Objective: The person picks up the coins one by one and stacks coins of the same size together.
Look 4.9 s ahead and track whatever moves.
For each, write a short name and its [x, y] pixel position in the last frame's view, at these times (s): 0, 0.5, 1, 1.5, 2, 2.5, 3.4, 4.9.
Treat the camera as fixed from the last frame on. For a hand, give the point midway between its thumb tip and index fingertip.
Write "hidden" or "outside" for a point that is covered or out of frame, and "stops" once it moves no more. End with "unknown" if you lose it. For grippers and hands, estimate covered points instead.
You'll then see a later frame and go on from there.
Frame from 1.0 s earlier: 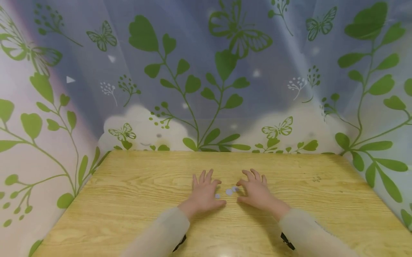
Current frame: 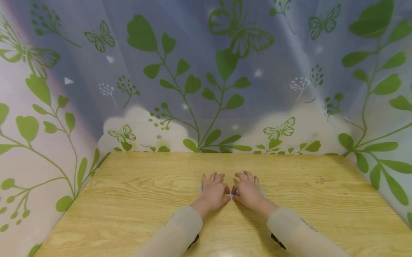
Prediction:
large silver coin: [230, 196] [232, 198] [233, 201] [233, 204] [234, 208] [235, 217] stops
left hand: [229, 193] [230, 195] [231, 198] [232, 201] [232, 205] [232, 213] [224, 204] [203, 190]
right hand: [232, 194] [233, 195] [234, 198] [235, 201] [236, 205] [236, 213] [234, 215] [236, 218]

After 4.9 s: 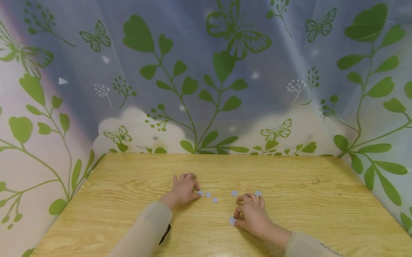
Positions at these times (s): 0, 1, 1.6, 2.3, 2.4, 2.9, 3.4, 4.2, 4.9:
large silver coin: [200, 193] [203, 201] [219, 207] [230, 217] [231, 218] stops
left hand: [200, 191] [202, 195] [216, 201] [227, 211] [227, 211] [228, 212] [228, 211] [226, 200] [214, 188]

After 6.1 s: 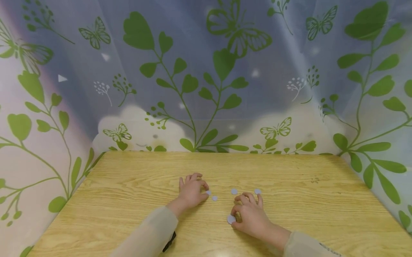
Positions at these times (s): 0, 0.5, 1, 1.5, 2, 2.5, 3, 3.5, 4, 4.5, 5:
small silver coin: [208, 192] [207, 193] [204, 195] [200, 202] [200, 208] [203, 214] stops
left hand: [208, 190] [208, 191] [204, 193] [202, 199] [202, 205] [204, 210] [203, 215] stops
right hand: [231, 217] [231, 218] [231, 217] [231, 217] [230, 217] [222, 199] [216, 194] [213, 195] [212, 195] [213, 195] [216, 195]

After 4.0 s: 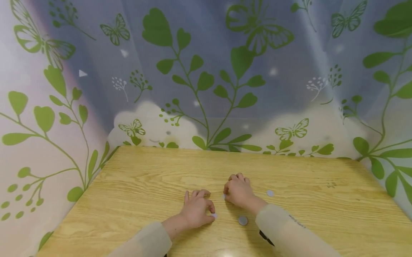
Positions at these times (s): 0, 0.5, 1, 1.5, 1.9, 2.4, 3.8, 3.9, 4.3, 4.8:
small silver coin: [225, 196] [225, 197] [226, 200] [225, 206] [220, 210] [218, 214] stops
right hand: [224, 194] [224, 195] [227, 195] [225, 200] [221, 204] [218, 207] [223, 203] [224, 203] [229, 200] [244, 196]

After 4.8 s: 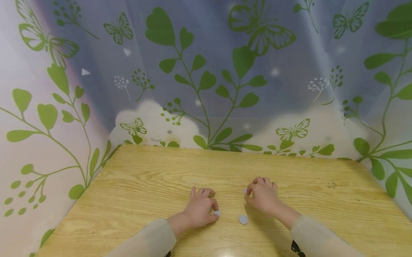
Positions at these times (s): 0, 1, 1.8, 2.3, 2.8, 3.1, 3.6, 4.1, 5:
medium silver coin: [271, 193] [271, 192] [269, 209] [268, 212] stops
right hand: [245, 195] [267, 191] [267, 207] stops

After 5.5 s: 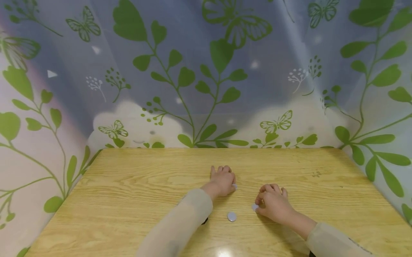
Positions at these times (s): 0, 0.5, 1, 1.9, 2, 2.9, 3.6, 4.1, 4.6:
medium silver coin: [234, 186] [239, 185] [240, 191] [244, 198] [246, 199] [256, 206] stops
left hand: [233, 184] [239, 181] [239, 187] [242, 191] [244, 192] [253, 198] [251, 198] [252, 198] [248, 195]

